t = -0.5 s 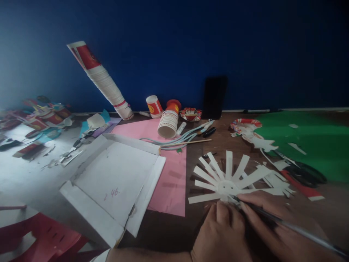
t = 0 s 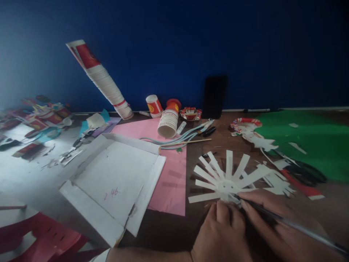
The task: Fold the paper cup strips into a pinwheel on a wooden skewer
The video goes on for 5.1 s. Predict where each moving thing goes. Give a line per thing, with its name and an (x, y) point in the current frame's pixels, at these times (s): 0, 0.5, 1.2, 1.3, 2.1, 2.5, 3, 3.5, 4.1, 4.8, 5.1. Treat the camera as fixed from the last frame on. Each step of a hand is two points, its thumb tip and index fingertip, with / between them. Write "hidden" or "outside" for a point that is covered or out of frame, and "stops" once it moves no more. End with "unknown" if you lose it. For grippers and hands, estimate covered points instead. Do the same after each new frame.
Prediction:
left hand: (242, 229)/(236, 205) (243, 229)/(236, 204) (244, 231)/(238, 206) (242, 230)/(237, 205) (235, 224)/(228, 197) (238, 225)/(228, 198) (238, 226)/(227, 198) (238, 223)/(227, 197) (237, 226)/(228, 198) (239, 224)/(228, 197) (238, 228)/(229, 199)

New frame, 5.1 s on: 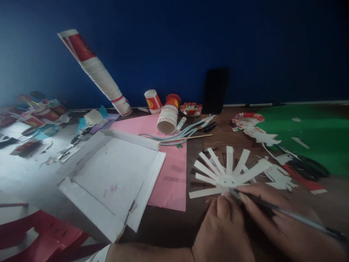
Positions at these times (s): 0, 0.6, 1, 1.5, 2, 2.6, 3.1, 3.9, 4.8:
ballpoint pen with black grip: (284, 212) (284, 211) (285, 211) (285, 211) (287, 212) (285, 211) (285, 211) (285, 211) (290, 221)
right hand: (244, 197)/(238, 196) (243, 197)/(237, 194) (244, 196)/(239, 193) (244, 197)/(239, 193) (248, 198)/(244, 193) (244, 198)/(240, 193) (243, 198)/(238, 194) (244, 198)/(239, 194) (251, 208)/(241, 198)

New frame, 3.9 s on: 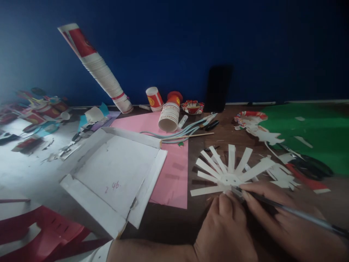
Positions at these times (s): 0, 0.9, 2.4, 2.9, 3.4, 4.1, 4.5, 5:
ballpoint pen with black grip: (288, 210) (293, 220) hidden (282, 213) stops
left hand: (241, 219)/(230, 192) (238, 216)/(228, 193) (245, 219)/(237, 197) stops
right hand: (246, 196)/(241, 193) (253, 206)/(243, 196) unknown

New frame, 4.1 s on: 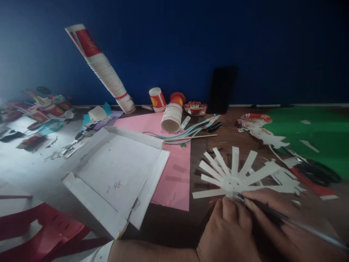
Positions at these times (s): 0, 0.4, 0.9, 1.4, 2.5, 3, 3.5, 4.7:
ballpoint pen with black grip: (287, 219) (287, 219) (288, 219) (288, 218) (289, 218) (293, 218) (301, 220) (292, 218)
right hand: (250, 206)/(241, 199) (249, 205)/(240, 198) (249, 204)/(242, 199) (249, 204)/(242, 198) (250, 203)/(243, 198) (255, 204)/(250, 198) (259, 206)/(252, 200) (250, 203)/(244, 199)

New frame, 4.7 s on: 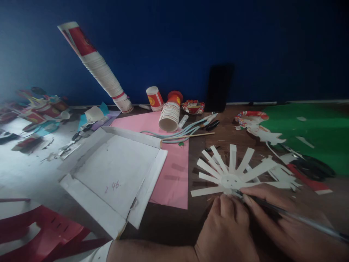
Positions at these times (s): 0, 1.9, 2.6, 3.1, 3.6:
ballpoint pen with black grip: (288, 213) (306, 206) outside (348, 189) (321, 184)
left hand: (248, 221)/(239, 197) (242, 220)/(235, 201) (238, 214)/(236, 206) (215, 202)/(217, 199) (216, 193)/(215, 180)
right hand: (248, 200)/(241, 196) (269, 196)/(263, 184) (302, 187)/(290, 176) (308, 180)/(289, 171) (285, 179)/(269, 171)

